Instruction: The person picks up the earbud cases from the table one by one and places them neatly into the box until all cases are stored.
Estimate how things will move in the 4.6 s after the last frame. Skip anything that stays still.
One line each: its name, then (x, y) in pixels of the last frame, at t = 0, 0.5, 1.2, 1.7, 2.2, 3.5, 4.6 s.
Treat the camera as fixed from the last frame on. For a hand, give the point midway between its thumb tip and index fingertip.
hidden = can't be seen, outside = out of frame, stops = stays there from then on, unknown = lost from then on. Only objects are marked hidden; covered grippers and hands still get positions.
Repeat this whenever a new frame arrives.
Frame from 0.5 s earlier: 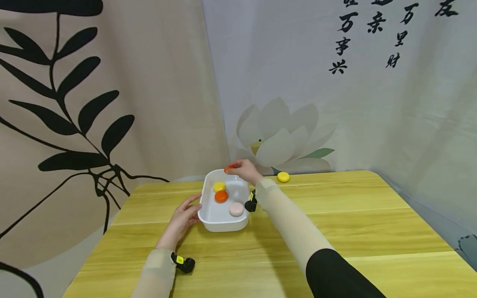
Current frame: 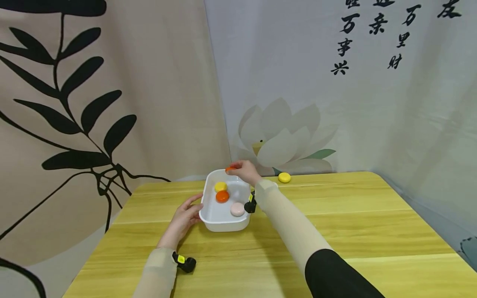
orange earbud case: (230, 170) (230, 173) (230, 179) (229, 181) (241, 196) stops
right hand: (224, 169) (225, 172) (224, 179) (223, 181) (224, 182) (265, 163) (271, 180)

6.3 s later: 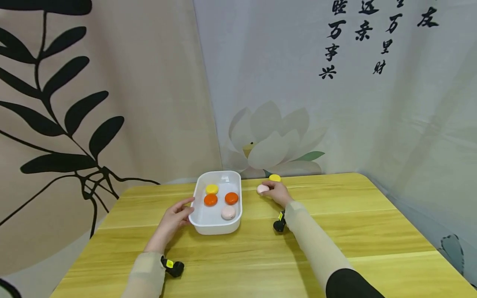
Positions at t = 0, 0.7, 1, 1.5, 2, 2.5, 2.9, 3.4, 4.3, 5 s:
pink earbud case: (263, 189) (263, 189) (263, 190) (263, 190) (264, 188) (265, 185) (267, 182) (269, 178) (271, 175) (274, 173)
right hand: (257, 187) (257, 188) (258, 189) (257, 188) (258, 187) (258, 184) (260, 182) (263, 178) (265, 174) (268, 171)

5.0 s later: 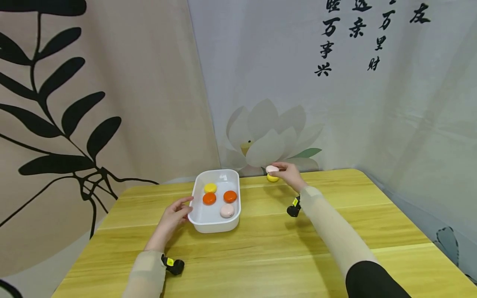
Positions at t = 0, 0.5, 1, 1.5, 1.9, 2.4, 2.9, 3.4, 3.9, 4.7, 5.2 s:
pink earbud case: (272, 170) (270, 169) (270, 170) (267, 171) (264, 170) (259, 171) (254, 172) (250, 174) (248, 174) (239, 175) (235, 177)
right hand: (266, 168) (264, 168) (264, 169) (261, 171) (258, 170) (254, 171) (248, 172) (245, 173) (242, 174) (233, 176) (229, 178)

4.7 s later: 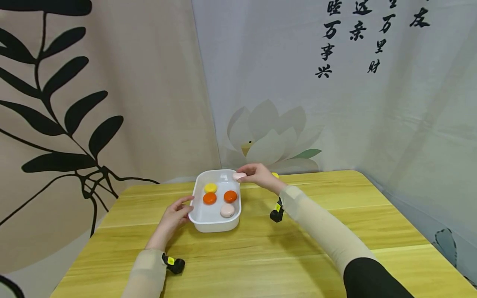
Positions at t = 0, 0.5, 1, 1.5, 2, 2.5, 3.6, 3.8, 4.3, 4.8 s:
pink earbud case: (239, 175) (235, 177) (231, 181) (227, 188) (223, 192) (217, 199) (213, 213) (213, 217) stops
right hand: (233, 176) (229, 178) (225, 182) (221, 189) (217, 195) (212, 201) (208, 214) (209, 214) (215, 196) (238, 175)

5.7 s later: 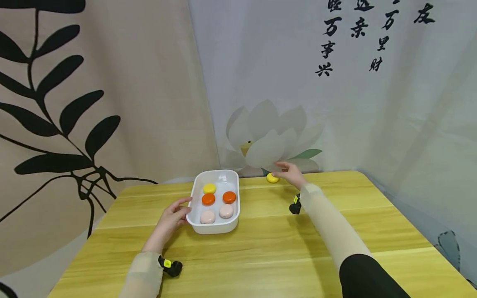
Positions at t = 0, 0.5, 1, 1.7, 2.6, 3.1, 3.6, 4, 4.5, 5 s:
right hand: (270, 168) (271, 175) (266, 179) (266, 185) (264, 183) (264, 183) (265, 179) (266, 178) (265, 174) (265, 173)

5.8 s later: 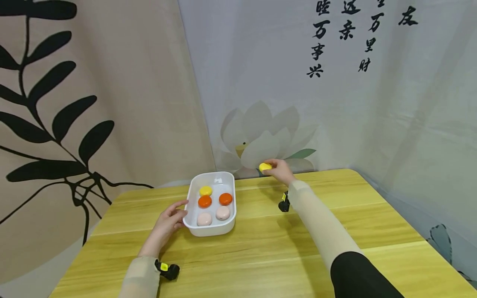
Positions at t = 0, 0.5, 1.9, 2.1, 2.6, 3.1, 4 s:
yellow earbud case: (265, 167) (264, 164) (251, 157) (250, 157) (247, 157) (243, 158) (232, 162)
right hand: (259, 167) (257, 164) (244, 157) (243, 157) (241, 157) (238, 158) (226, 163)

